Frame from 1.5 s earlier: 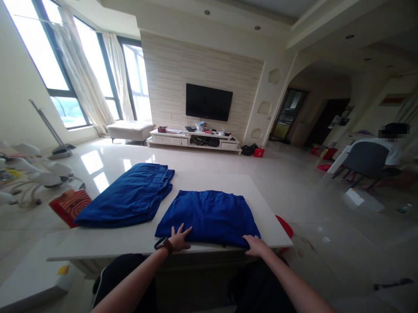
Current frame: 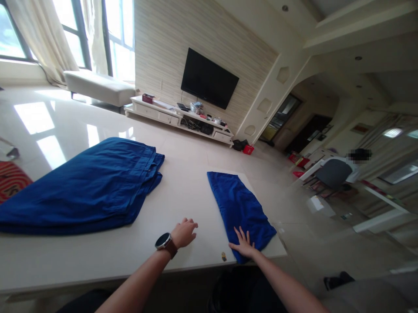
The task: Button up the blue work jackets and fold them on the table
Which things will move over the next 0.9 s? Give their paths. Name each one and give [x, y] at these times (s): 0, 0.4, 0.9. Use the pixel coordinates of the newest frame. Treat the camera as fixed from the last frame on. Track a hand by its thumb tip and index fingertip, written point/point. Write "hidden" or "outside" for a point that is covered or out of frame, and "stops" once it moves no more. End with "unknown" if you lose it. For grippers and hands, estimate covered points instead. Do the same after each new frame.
blue work jacket: [242, 211] [248, 210] [248, 200]
left hand: [195, 234]/[198, 230] [193, 241]/[196, 241] [196, 246]/[198, 244]
right hand: [229, 244]/[234, 228] [232, 236]/[239, 225] [236, 222]/[241, 213]

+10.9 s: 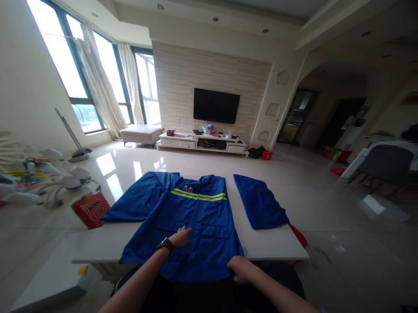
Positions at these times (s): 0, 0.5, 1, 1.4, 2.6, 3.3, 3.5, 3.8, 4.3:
blue work jacket with reflective stripes: [191, 224] [189, 216] [187, 218] [184, 219] [193, 221] [197, 219] [198, 218] [200, 217] [203, 214]
right hand: [237, 279]/[231, 275] [233, 198]/[233, 200] [218, 180]/[217, 180] [199, 203]/[200, 204] [254, 198]/[254, 199] [229, 221]/[233, 213] [229, 220]/[233, 210] [217, 243]/[219, 221] [225, 229]/[223, 214]

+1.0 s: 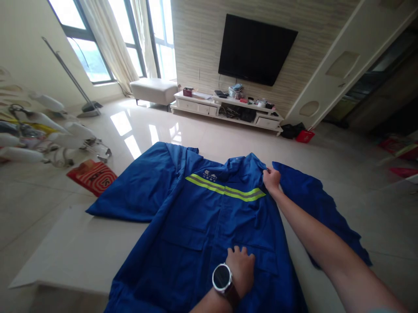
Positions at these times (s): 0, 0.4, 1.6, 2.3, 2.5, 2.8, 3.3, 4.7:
blue work jacket with reflective stripes: [212, 230] [209, 236] [220, 236] [226, 231] [228, 231] [231, 231] [237, 228] [252, 233]
left hand: [253, 273]/[255, 262] [256, 277]/[256, 268] [245, 264]/[245, 249] [249, 276]/[248, 245] [250, 277]/[249, 243] [251, 272]/[250, 238] [251, 251]/[244, 228] [269, 242]/[269, 262]
right hand: [260, 172]/[256, 170] [231, 207]/[232, 209] [334, 222]/[330, 222] [271, 239]/[276, 225] [273, 239]/[278, 222] [257, 280]/[256, 237] [269, 255]/[264, 229] [262, 236]/[262, 230]

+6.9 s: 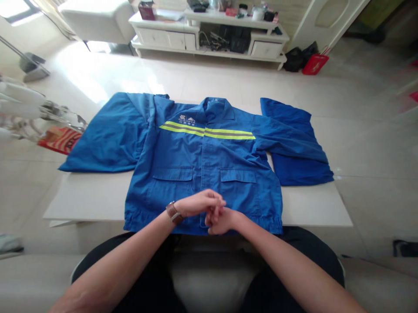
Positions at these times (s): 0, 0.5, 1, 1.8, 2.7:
left hand: [224, 205]/[220, 214] [204, 184]/[203, 185] [205, 183]/[210, 183] [205, 190]/[211, 183] [205, 195]/[205, 189]

